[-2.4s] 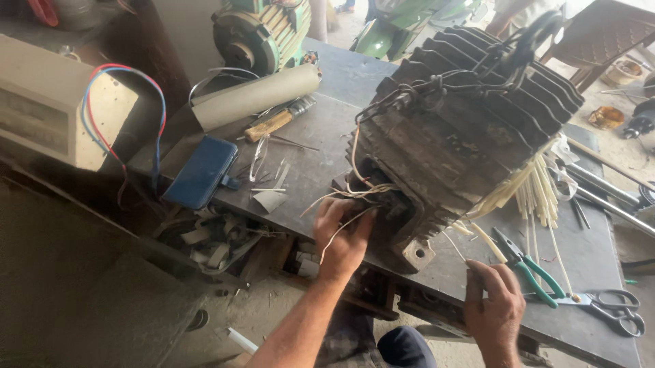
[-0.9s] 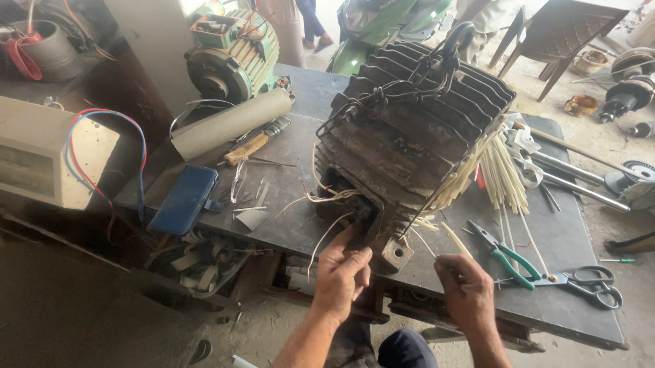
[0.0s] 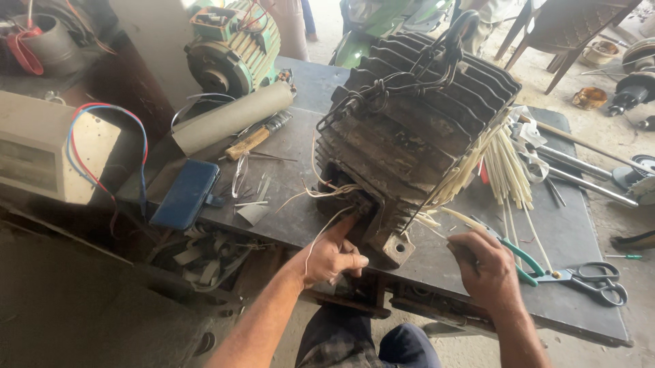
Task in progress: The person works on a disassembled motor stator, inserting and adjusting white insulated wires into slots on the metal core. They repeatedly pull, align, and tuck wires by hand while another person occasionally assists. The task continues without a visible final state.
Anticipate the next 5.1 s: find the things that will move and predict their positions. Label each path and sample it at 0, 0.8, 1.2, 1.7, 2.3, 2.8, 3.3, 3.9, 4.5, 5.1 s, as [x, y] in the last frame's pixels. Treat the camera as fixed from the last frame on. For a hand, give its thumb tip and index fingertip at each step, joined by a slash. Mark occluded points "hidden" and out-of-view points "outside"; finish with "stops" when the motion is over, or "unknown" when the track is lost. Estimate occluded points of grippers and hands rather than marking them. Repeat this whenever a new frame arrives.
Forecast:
white insulated lead wire: [432, 231] [417, 230] [420, 229] [422, 222] [413, 236] [420, 225] [423, 230] [424, 220] stops
left hand: [364, 260]/[364, 208] [356, 248]/[357, 210] [356, 255]/[362, 218] [353, 246]/[350, 213] [365, 254]/[363, 216] [361, 251]/[358, 210] [363, 252]/[359, 215] [369, 250]/[363, 211] stops
right hand: [453, 246]/[452, 239] [431, 254]/[424, 239] [434, 246]/[430, 237] [436, 234]/[429, 227] [425, 258]/[420, 246] [446, 249]/[431, 227] [441, 253]/[432, 237] [440, 251]/[429, 224] [452, 237]/[432, 224] [448, 237]/[432, 224]

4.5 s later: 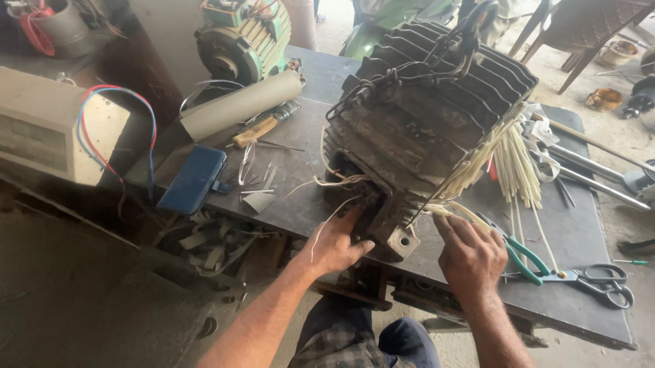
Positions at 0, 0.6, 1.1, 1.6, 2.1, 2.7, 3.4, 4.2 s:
left hand: [372, 242]/[365, 203] [377, 245]/[370, 202] [371, 246]/[368, 207] [384, 248]/[366, 199] [384, 247]/[368, 199] [383, 244]/[369, 205] [389, 237]/[381, 209] [390, 236]/[379, 210]
right hand: [457, 231]/[437, 218] [453, 231]/[438, 217] [457, 225]/[442, 213] [452, 217]/[445, 213] [446, 234]/[438, 221] [444, 230]/[432, 218] [451, 238]/[433, 219] [444, 225]/[431, 216]

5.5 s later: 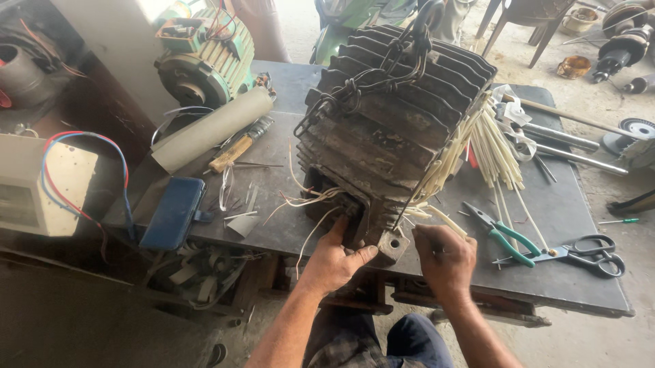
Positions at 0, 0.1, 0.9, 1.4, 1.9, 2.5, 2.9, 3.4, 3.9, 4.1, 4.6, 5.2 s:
white insulated lead wire: [409, 222] [410, 223] [405, 215] [404, 211] [404, 220] [408, 217] [402, 212] [404, 211] [405, 218] [405, 212] [399, 225] [335, 221]
left hand: [374, 249]/[361, 218] [373, 250]/[362, 220] [374, 239]/[356, 210] [377, 246]/[354, 215] [366, 247]/[350, 213] [365, 244]/[355, 212] [340, 230]/[347, 215] [342, 219]/[345, 211] [338, 218]/[335, 204] [337, 223]/[334, 209] [333, 224]/[330, 209] [324, 232]/[315, 219]
right hand: [416, 232]/[419, 233] [416, 234]/[420, 235] [409, 223]/[410, 221] [401, 224]/[402, 220] [408, 235]/[406, 227] [415, 225]/[411, 222] [406, 234]/[401, 222] [404, 230]/[398, 218] [419, 240]/[413, 221] [409, 232]/[404, 215] [410, 243]/[406, 231] [410, 234]/[399, 218]

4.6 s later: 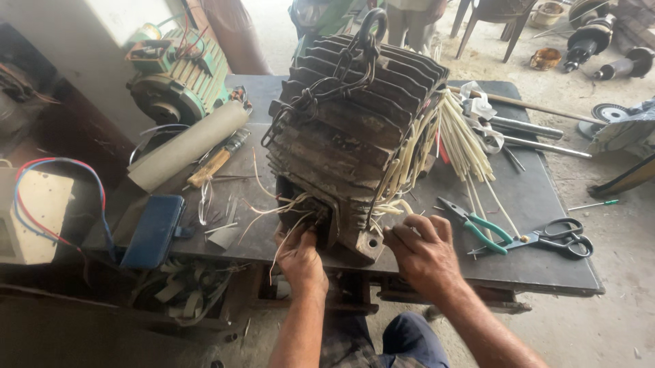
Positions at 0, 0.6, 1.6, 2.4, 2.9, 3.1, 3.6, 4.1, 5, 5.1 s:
white insulated lead wire: [378, 226] [315, 227] [305, 239] [303, 240] [303, 244] [305, 246] [314, 235] [312, 247] stops
white insulated lead wire: [283, 238] [283, 238] [295, 233] [301, 231] [298, 234] [298, 236] [305, 226] [304, 230] [303, 238] [303, 238]
left hand: [314, 230]/[310, 215] [305, 238]/[296, 226] [292, 261]/[294, 254] [284, 268]/[285, 261] [286, 273]/[288, 269] [288, 279]/[293, 276] [301, 260]/[310, 265] [297, 267]/[290, 285] [307, 274]/[302, 293] [308, 272]/[300, 290]
right hand: [389, 244]/[384, 232] [389, 234]/[376, 219] [408, 220]/[396, 221] [386, 226]/[390, 214] [404, 208]/[390, 204] [406, 204]/[391, 209] [405, 212]/[392, 206] [402, 210]/[391, 207] [393, 199]/[392, 203] [394, 204]/[390, 203]

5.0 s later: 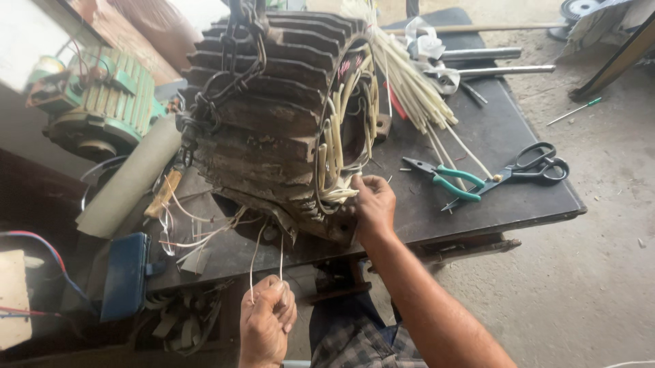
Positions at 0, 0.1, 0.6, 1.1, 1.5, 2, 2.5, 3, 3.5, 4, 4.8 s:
white insulated lead wire: [281, 256] [280, 258] [291, 262] [292, 257] [289, 256] [279, 259] [276, 256] [278, 255] [281, 268] [280, 265] [269, 268]
white insulated lead wire: [254, 258] [254, 258] [259, 263] [249, 262] [249, 262] [250, 265] [258, 269] [274, 274] [267, 264] [286, 279] [264, 286]
left hand: [277, 288]/[276, 310] [277, 286]/[273, 308] [294, 291]/[292, 314] [301, 287]/[305, 308] [317, 300]/[323, 300] [245, 273]/[260, 265] [259, 284]/[271, 274] [272, 276]/[274, 280] [282, 267]/[277, 267] [293, 274]/[282, 270] [258, 267]/[274, 270]
right hand: [356, 178]/[357, 181] [356, 183]/[354, 182] [344, 196]/[356, 176] [344, 201]/[358, 161] [356, 200]/[370, 176] [272, 282]/[277, 298] [272, 290]/[278, 299] [289, 297]/[288, 299] [303, 306]/[295, 299] [277, 357]/[273, 347] [320, 307]/[324, 299]

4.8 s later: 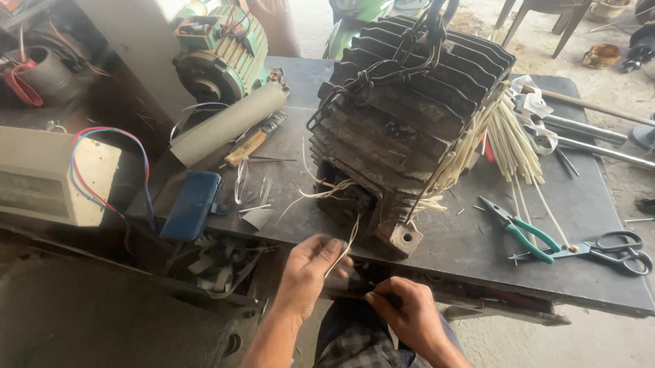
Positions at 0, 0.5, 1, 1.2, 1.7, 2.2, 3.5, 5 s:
white insulated lead wire: [348, 245] [355, 245] [356, 243] [360, 238] [363, 248] [359, 231] [349, 250] [349, 250]
white insulated lead wire: [339, 260] [351, 267] [355, 251] [380, 255] [362, 261] [358, 238] [346, 268] [346, 268]
twisted pair of white wires: [305, 196] [305, 196] [305, 196] [305, 196] [305, 196] [305, 196] [305, 196] [324, 194]
left hand: [339, 241]/[348, 249] [356, 247]/[353, 244] [355, 253]/[357, 259] [350, 244]/[352, 255] [346, 234]/[352, 254] [361, 247]/[351, 252] [295, 223]/[278, 209] [330, 198]/[321, 184]
right hand: [371, 299]/[376, 294] [354, 301]/[352, 277] [352, 276]/[352, 263] [387, 289]/[386, 282] [359, 307]/[351, 291] [363, 324]/[353, 304] [393, 281]/[393, 270] [397, 241]/[396, 229]

